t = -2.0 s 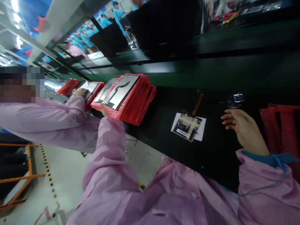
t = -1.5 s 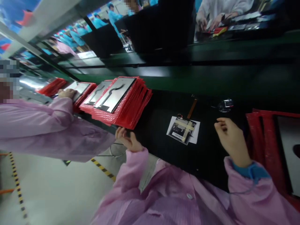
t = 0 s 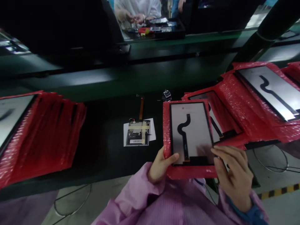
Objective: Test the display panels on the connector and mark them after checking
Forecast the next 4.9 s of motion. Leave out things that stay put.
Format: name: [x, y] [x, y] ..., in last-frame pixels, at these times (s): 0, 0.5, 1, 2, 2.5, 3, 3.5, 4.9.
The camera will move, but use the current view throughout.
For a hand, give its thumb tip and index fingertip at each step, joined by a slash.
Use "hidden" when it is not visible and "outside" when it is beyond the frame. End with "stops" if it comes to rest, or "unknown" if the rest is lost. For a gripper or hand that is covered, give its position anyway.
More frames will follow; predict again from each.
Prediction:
display panel with black flex cable: [191, 133] [177, 140] [176, 139] [175, 132] stops
red bubble wrap sleeve: [189, 139] [175, 145] [175, 145] [175, 137] [173, 134] stops
blue pen: hidden hidden hidden [206, 120] [200, 170] [196, 160] [194, 151] [250, 133]
left hand: [181, 153]/[178, 146] [166, 159]/[164, 152] [165, 159]/[165, 150] [161, 149]/[160, 144] [181, 175]/[183, 178] [154, 160]/[155, 170] [165, 162]/[164, 160] [164, 161]/[163, 159]
right hand: [214, 156]/[209, 150] [175, 97]/[164, 88] [178, 99]/[179, 91] [226, 101]/[232, 89] [184, 164]/[184, 170] unknown

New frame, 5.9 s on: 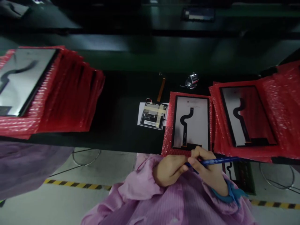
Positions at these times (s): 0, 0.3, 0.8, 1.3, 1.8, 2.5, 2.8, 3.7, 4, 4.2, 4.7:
blue pen: [213, 161] [206, 157] [206, 80] [195, 101] stops
orange flex connector cable: [161, 89] [161, 89] [161, 89] [159, 90] [163, 84] [167, 98] [169, 102] hidden hidden hidden hidden
left hand: [187, 168]/[187, 171] [183, 160]/[183, 169] [159, 94]/[157, 93] [162, 93]/[155, 78] [162, 88]/[166, 93] [169, 96]/[167, 101] [171, 102]/[170, 104] [172, 110]/[167, 111] [170, 110]/[168, 113] [170, 111]/[168, 113] [167, 112]/[167, 116]
right hand: [190, 156]/[196, 165] [182, 151]/[169, 143] [201, 89]/[205, 84] [183, 120]/[189, 103] [182, 128]/[183, 107] [181, 122]/[180, 105] [175, 116]/[178, 99] [170, 116]/[177, 124] [181, 113]/[184, 124] [172, 115]/[176, 124] [167, 122]/[178, 123]

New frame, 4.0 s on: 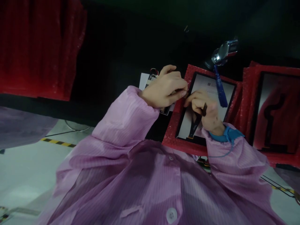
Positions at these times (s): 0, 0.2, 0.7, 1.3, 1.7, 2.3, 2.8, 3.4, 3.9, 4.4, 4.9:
left hand: [185, 93]/[181, 97] [185, 93]/[181, 97] [181, 95]/[178, 100] [181, 96]/[178, 102] [183, 98]/[178, 101] [181, 98]/[179, 103] [183, 101]/[180, 104] [188, 93]/[186, 93] [164, 113]/[168, 103] [170, 119]/[175, 109] [180, 136]/[186, 123]
right hand: [212, 103]/[201, 116] [192, 102]/[190, 113] [180, 110]/[191, 112] [185, 104]/[187, 111] [185, 104]/[185, 110] [184, 103]/[184, 110] [184, 105]/[182, 109] [194, 99]/[189, 99] [215, 108]/[221, 93] [214, 143]/[222, 129] [227, 141]/[228, 127]

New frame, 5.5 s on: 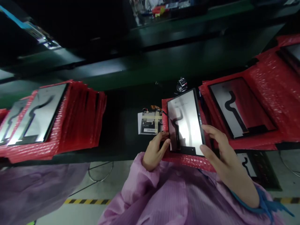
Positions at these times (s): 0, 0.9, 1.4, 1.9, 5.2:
display panel with black flex cable: [185, 123] [154, 123] [160, 110] [168, 112] [165, 111]
left hand: [169, 139]/[169, 136] [141, 124]/[146, 117] [135, 117]/[152, 110] [141, 121]/[159, 111] [144, 120]/[153, 111]
right hand: [200, 144]/[201, 127] [161, 146]/[164, 128] [169, 136]/[170, 117] [163, 136]/[169, 105] [160, 116]/[172, 120]

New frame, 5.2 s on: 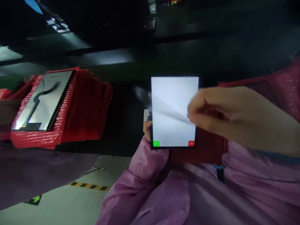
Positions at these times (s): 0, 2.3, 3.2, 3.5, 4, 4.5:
display panel with black flex cable: [174, 112] [177, 112] [198, 124] stops
orange flex connector cable: hidden hidden [163, 101] [163, 101] [163, 101] [162, 115]
clear protective film: [164, 108] [178, 82] hidden hidden hidden hidden
left hand: [152, 120]/[162, 111] [150, 114]/[168, 108] [178, 127]/[182, 118] [166, 133]/[168, 125] [169, 134]/[168, 125] [175, 138]/[175, 127]
right hand: [183, 126]/[191, 129] [187, 90]/[192, 69] [195, 90]/[196, 68] [194, 89]/[194, 69] [196, 88]/[196, 67] unknown

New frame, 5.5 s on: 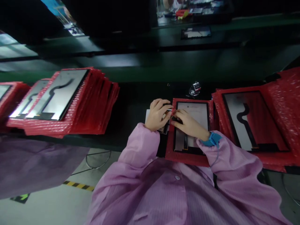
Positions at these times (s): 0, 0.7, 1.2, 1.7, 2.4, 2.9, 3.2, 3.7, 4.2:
display panel with black flex cable: [192, 128] [192, 128] [192, 128] [191, 128] [196, 127] [154, 118] [126, 106] stops
red bubble wrap sleeve: [190, 131] [190, 131] [190, 131] [192, 130] [194, 130] [153, 121] [125, 110] stops
left hand: [169, 112]/[171, 110] [171, 115]/[170, 120] [170, 113]/[170, 117] [179, 137]/[178, 123] [178, 139]/[168, 123] [133, 125]/[133, 123] [114, 111]/[110, 116] [124, 121]/[115, 115] [137, 136]/[137, 129]
right hand: [171, 121]/[172, 121] [173, 120]/[174, 123] [172, 117]/[173, 122] [200, 101]/[198, 99] [216, 94]/[213, 94] [204, 94]/[202, 89] [195, 100]/[195, 91] [188, 105]/[187, 97] [192, 122]/[191, 115]

